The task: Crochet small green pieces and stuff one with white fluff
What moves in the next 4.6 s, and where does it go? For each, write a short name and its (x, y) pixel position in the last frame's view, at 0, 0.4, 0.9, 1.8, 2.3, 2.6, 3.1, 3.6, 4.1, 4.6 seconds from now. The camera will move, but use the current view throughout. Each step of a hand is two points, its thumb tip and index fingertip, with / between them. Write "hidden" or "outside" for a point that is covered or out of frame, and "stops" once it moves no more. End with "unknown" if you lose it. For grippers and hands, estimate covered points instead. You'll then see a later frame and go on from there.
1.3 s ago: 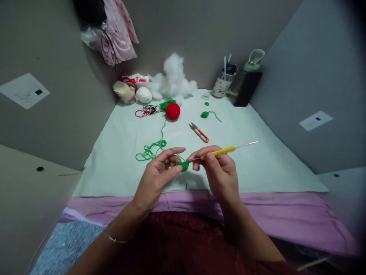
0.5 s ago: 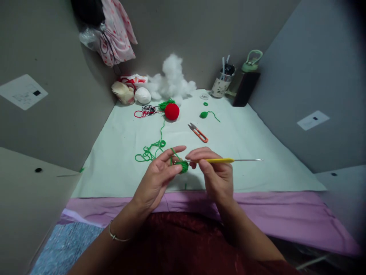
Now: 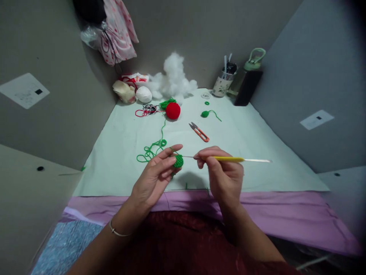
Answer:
yellow-handled crochet hook: (225, 159) (217, 151) (224, 157) (225, 158) (212, 177) (215, 160) (221, 154) (218, 176) (197, 190) (217, 154)
small green crochet piece: (178, 161) (184, 165) (179, 164) (178, 163) (182, 164) (184, 165) (180, 165) (181, 165) (178, 163) (184, 163)
left hand: (180, 158)/(181, 147) (182, 163)/(183, 149) (180, 165)/(182, 150) (179, 160)/(179, 144) (182, 159)/(183, 147) (186, 166)/(185, 149) (178, 163)/(180, 149) (183, 161)/(183, 146) (184, 162)/(183, 146) (183, 164)/(185, 150)
right hand: (204, 157)/(196, 157) (204, 152)/(195, 156) (205, 157)/(195, 159) (207, 158)/(196, 159) (193, 166)/(186, 159) (198, 158)/(190, 159) (207, 155)/(196, 158) (197, 169)/(189, 163) (188, 170)/(179, 167) (200, 155)/(191, 155)

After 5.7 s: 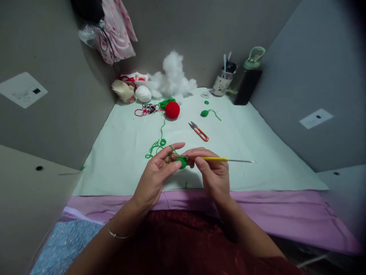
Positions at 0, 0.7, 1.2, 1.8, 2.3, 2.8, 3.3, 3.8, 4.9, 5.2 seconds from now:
yellow-handled crochet hook: (214, 159) (218, 152) (223, 162) (221, 158) (225, 155) (219, 149) (200, 191) (213, 167) (219, 164) (196, 192)
right hand: (196, 156)/(187, 156) (201, 152)/(193, 152) (201, 161)/(190, 159) (205, 156)/(195, 158) (207, 154)/(196, 154) (205, 151)/(196, 155) (188, 170)/(178, 166) (191, 164)/(183, 159) (199, 162)/(189, 160) (186, 169)/(177, 166)

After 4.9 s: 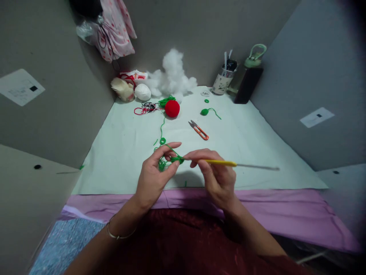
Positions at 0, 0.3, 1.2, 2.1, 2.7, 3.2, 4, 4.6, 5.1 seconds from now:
yellow-handled crochet hook: (220, 163) (196, 191) (224, 154) (196, 189) (201, 182) (216, 154) (220, 173) (219, 159) (215, 157)
small green crochet piece: (178, 160) (182, 159) (177, 158) (181, 159) (179, 164) (185, 164) (178, 164) (184, 164) (184, 164)
left hand: (178, 161)/(180, 146) (185, 161)/(180, 142) (178, 157)/(179, 144) (183, 161)/(179, 143) (184, 159)/(182, 144) (184, 163)/(185, 148) (184, 165)/(182, 147) (187, 163)/(185, 144) (185, 161)/(185, 146)
right hand: (199, 161)/(189, 159) (186, 168)/(177, 165) (205, 153)/(195, 152) (185, 169)/(175, 165) (188, 167)/(179, 162) (197, 154)/(190, 155) (193, 169)/(184, 165) (196, 159)/(186, 157) (198, 156)/(189, 156)

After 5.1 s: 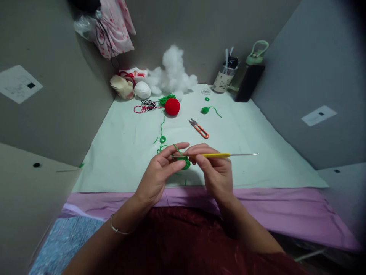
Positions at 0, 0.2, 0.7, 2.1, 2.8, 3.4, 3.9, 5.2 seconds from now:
yellow-handled crochet hook: (216, 155) (218, 148) (220, 163) (214, 156) (218, 149) (215, 151) (219, 148) (220, 152)
left hand: (185, 159)/(185, 144) (183, 158)/(186, 146) (183, 161)/(182, 146) (185, 162)/(177, 136) (183, 162)/(172, 132) (187, 163)/(179, 136) (181, 162)/(176, 136) (182, 157)/(182, 140)
right hand: (198, 154)/(190, 154) (202, 149)/(194, 150) (198, 162)/(187, 158) (193, 158)/(188, 156) (203, 150)/(197, 153) (197, 153)/(191, 154) (204, 149)/(199, 154) (202, 152)/(194, 153)

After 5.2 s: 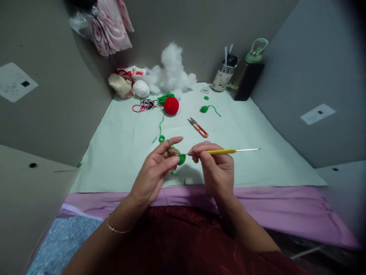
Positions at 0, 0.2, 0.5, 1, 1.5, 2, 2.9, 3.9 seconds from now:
yellow-handled crochet hook: (220, 151) (219, 151) (218, 154) (217, 151) (222, 150) (225, 160) (214, 155) (225, 155)
left hand: (181, 156)/(181, 139) (183, 158)/(183, 141) (184, 159)/(179, 135) (187, 163)/(186, 143) (183, 161)/(181, 143) (180, 156)/(183, 143) (186, 161)/(186, 145) (178, 154)/(179, 140)
right hand: (201, 151)/(193, 153) (197, 151)/(191, 152) (197, 153)/(190, 155) (197, 153)/(191, 154) (202, 152)/(195, 155) (202, 157)/(194, 155) (193, 153)/(187, 154) (203, 154)/(195, 153)

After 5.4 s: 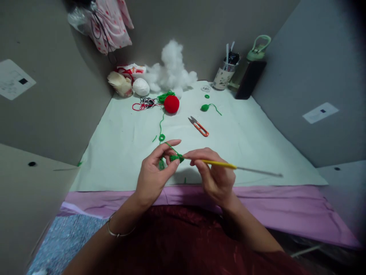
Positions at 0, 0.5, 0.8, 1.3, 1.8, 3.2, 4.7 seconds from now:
yellow-handled crochet hook: (219, 163) (227, 160) (217, 154) (217, 150) (217, 144) (222, 153) (221, 168)
right hand: (196, 161)/(187, 159) (203, 157)/(194, 155) (194, 155)/(186, 154) (200, 150)/(191, 152) (201, 146)/(194, 149) (200, 154)/(192, 155) (197, 162)/(189, 157)

